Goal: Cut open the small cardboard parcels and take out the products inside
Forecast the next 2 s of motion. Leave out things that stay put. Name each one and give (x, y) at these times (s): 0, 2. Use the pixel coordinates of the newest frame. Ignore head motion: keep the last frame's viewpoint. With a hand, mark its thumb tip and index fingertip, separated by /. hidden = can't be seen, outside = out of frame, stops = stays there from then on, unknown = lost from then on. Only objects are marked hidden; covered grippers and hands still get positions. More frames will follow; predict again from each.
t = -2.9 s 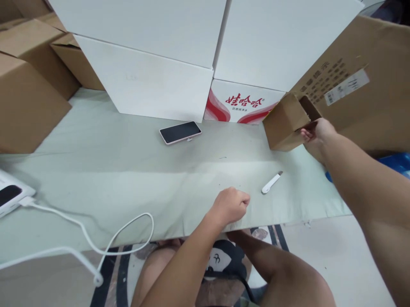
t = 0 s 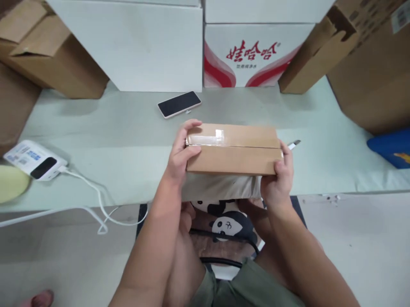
taped cardboard parcel: (233, 148) (263, 163)
left hand: (201, 148)/(199, 125) (233, 190)/(222, 150)

